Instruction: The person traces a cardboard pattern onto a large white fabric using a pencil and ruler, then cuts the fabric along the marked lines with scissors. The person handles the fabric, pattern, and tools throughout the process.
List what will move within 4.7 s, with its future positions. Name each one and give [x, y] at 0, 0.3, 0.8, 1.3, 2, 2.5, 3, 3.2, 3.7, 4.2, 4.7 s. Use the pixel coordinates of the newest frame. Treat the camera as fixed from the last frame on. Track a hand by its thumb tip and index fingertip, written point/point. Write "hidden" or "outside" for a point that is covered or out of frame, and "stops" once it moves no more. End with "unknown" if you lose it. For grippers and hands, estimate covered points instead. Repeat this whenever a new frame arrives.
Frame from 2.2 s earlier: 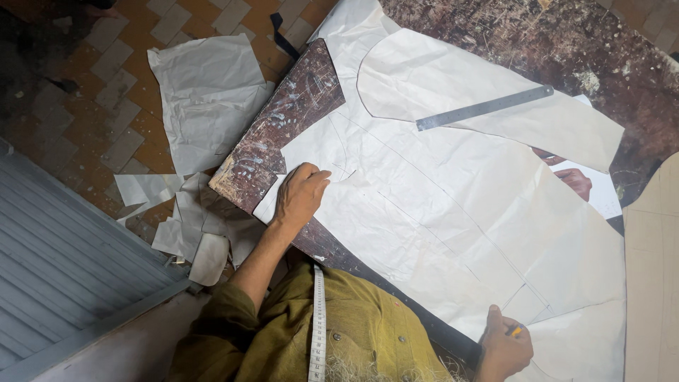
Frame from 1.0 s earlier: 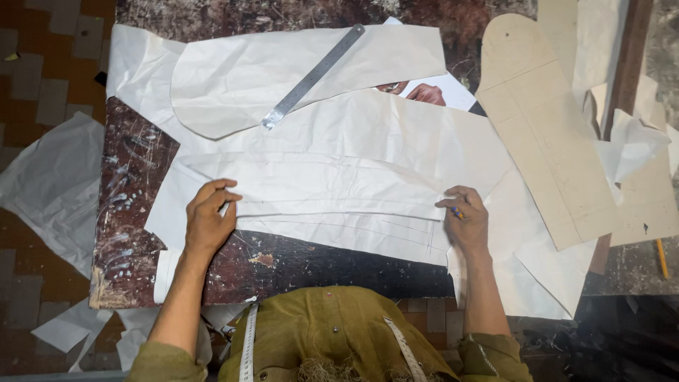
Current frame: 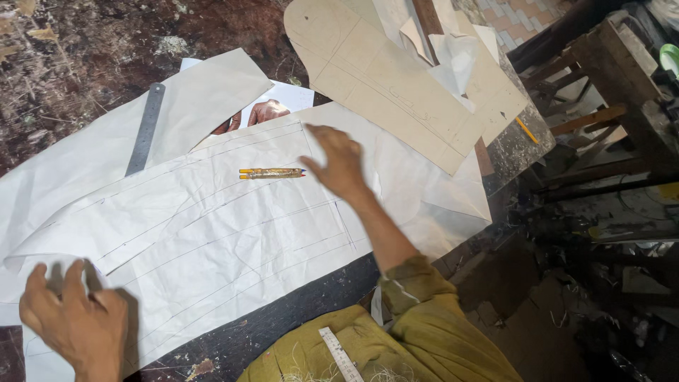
red-handled scissors: hidden hidden [528, 195] hidden hidden [454, 335] [398, 320] [393, 310] [393, 308] [391, 301] [383, 283]
white pattern template with curved notch: [175, 193] [201, 231] stops
large white sheet: [313, 218] [313, 218] [374, 202] [345, 226] stops
left hand: [101, 288]/[86, 268] [189, 348]/[176, 329] [390, 294]/[377, 267] [404, 262]/[404, 237] [292, 313]/[290, 287] [259, 360]/[261, 328] [299, 340]/[312, 308] [308, 337]/[313, 305] stops
right hand: [296, 158]/[304, 119] [496, 200]/[518, 203] [549, 143]/[534, 131] [513, 180]/[508, 176] [466, 228]/[463, 230] [433, 353]/[435, 363] [410, 345]/[411, 361] [396, 336]/[400, 346] [398, 332]/[406, 345] [394, 328]/[406, 343] [385, 312]/[396, 327]

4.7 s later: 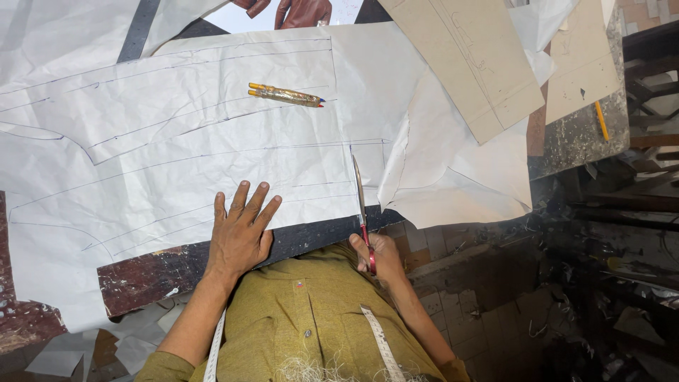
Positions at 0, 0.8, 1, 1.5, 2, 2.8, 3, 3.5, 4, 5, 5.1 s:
red-handled scissors: [362, 212] [381, 241] [484, 236] [453, 133] [427, 118] [406, 118] [399, 118] [378, 117] [350, 116] [310, 106] [305, 104]
left hand: [266, 229]/[279, 198] [262, 230]/[270, 196] [299, 221]/[298, 185] [352, 190]/[352, 154] [353, 186]/[361, 154] [354, 188]/[360, 156] [355, 188]/[361, 155] [353, 186]/[362, 154] [353, 188]/[358, 156] [249, 170]/[192, 174] [248, 168]/[190, 173]
right hand: [351, 236]/[358, 255] [387, 272]/[397, 289] [502, 283]/[511, 262] [475, 131]/[494, 137] [451, 125]/[469, 120] [433, 131]/[447, 123] [423, 131]/[440, 122] [399, 131]/[420, 122] [372, 131]/[395, 120] [328, 120]/[358, 104] [322, 119]/[350, 102]

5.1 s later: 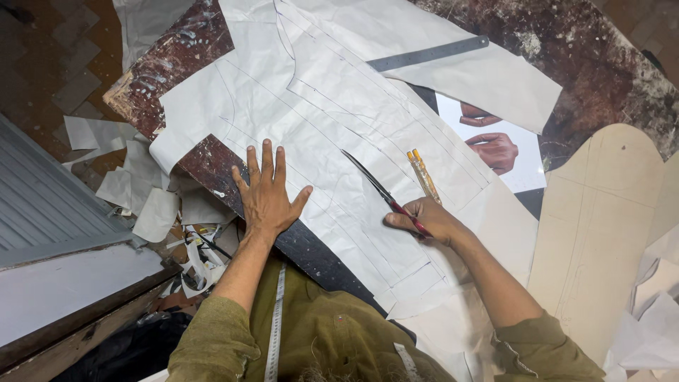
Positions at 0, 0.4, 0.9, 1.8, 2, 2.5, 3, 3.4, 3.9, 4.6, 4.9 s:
red-handled scissors: [388, 197] [381, 182] [367, 160] [336, 129] [331, 126] [315, 109] [302, 99] [286, 87] [271, 75] [267, 76] outside
long white panel with traced lines: hidden hidden hidden hidden hidden hidden hidden hidden hidden [295, 163] [329, 77]
left hand: [309, 187]/[277, 150] [312, 183]/[281, 146] [312, 179]/[282, 143] [310, 174]/[280, 138] [309, 173]/[279, 137] [309, 171]/[279, 135] [308, 170]/[279, 134] [307, 169]/[277, 133] [306, 166]/[276, 132] [299, 171]/[266, 130] [295, 196]/[265, 140]
right hand: [386, 219]/[416, 232] [379, 203]/[409, 215] [366, 182]/[390, 197] [334, 149]/[364, 160] [327, 149]/[360, 156] [309, 132]/[337, 142] [295, 119]/[325, 129] [281, 112]/[314, 119] [265, 96]/[300, 106] [276, 108]/[297, 109] [368, 31]/[370, 40]

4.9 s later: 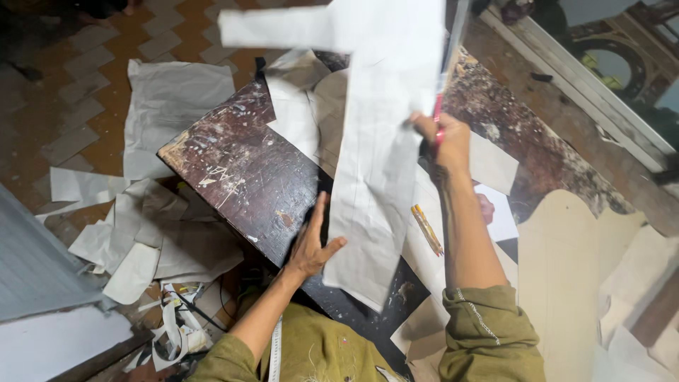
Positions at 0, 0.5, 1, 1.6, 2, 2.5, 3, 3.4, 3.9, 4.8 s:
red-handled scissors: [441, 90] [389, 288] [317, 345] [296, 328] [307, 343] [365, 325] [387, 306] [383, 304] [380, 304] [365, 300]
long white panel with traced lines: [382, 149] [312, 225] [229, 181] [216, 170] [216, 170] [246, 181] [256, 182] [255, 183] [255, 184] [247, 181]
left hand: [348, 238]/[319, 193] [225, 192]/[237, 177] [224, 145]/[241, 135] [309, 270]/[322, 252] [305, 244]/[325, 216] [324, 287]/[331, 253] [341, 276]/[345, 273] [340, 276]/[344, 273] [342, 274]/[345, 270] [324, 264]/[334, 248]
right hand: [414, 121]/[414, 127] [387, 273]/[380, 280] [295, 368]/outside [287, 349]/[266, 365] [318, 368]/outside [374, 344]/[368, 370] [393, 330]/[407, 344] [384, 331]/[405, 341] [381, 330]/[402, 343] [363, 318]/[373, 338]

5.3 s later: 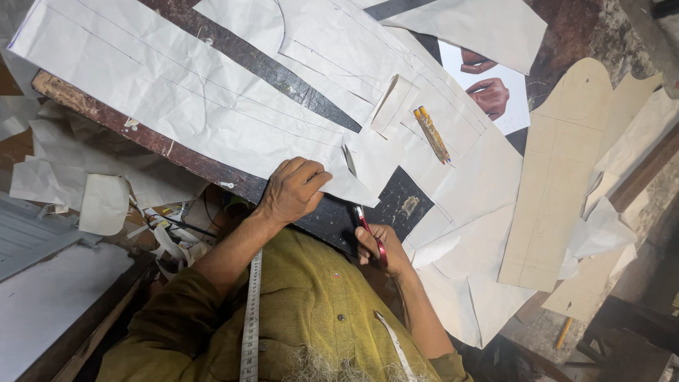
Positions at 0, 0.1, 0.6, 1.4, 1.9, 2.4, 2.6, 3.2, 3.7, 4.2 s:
red-handled scissors: [360, 212] [359, 213] [355, 210] [343, 209] [318, 197] [345, 225] [364, 253] [388, 233] [384, 233] [381, 230]
long white panel with traced lines: [196, 101] [194, 98] [190, 97] [190, 89] [176, 86] [207, 82] [237, 102] [269, 129] [275, 128] [278, 129]
left hand: [320, 186]/[328, 177] [318, 189]/[326, 178] [318, 188]/[326, 177] [315, 186]/[323, 176] [311, 181]/[320, 170] [292, 207]/[301, 203] [292, 222]/[298, 215] [284, 156]/[251, 119] [295, 151]/[254, 114] [296, 151]/[255, 113]
right hand: [357, 230]/[365, 248] [355, 226]/[361, 244] [350, 220]/[357, 238] [338, 217]/[339, 236] [316, 205]/[304, 225] [351, 247]/[338, 261] [377, 273]/[366, 285] [399, 253]/[405, 257] [393, 256]/[405, 258] [390, 254]/[403, 255]

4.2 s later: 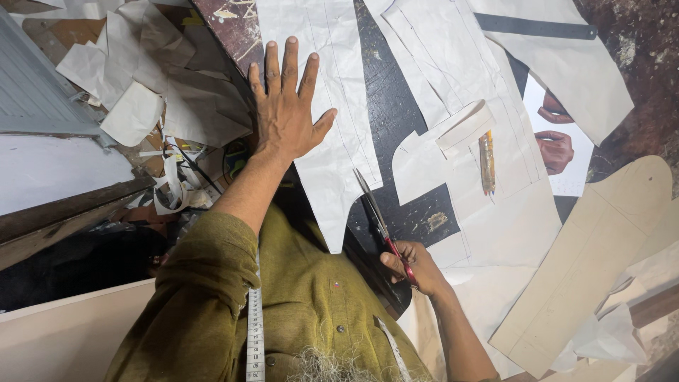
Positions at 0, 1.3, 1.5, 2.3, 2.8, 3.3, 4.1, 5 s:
red-handled scissors: [383, 230] [377, 212] [380, 214] [373, 201] [369, 185] [355, 155] [343, 123] [324, 68]
long white panel with traced lines: [329, 76] [331, 71] [330, 73] [327, 71] [321, 64] [315, 49] [299, 22] [296, 1]
left hand: [336, 108]/[314, 50] [337, 105]/[316, 45] [339, 104]/[316, 44] [331, 96]/[309, 42] [326, 93]/[303, 39] [322, 90]/[297, 34] outside outside
right hand: [383, 256]/[394, 267] [374, 236]/[387, 251] [378, 237]/[390, 252] [362, 220]/[379, 238] [353, 198]/[367, 217] [343, 171]/[358, 194] [333, 145]/[350, 171] [312, 81]/[325, 116]

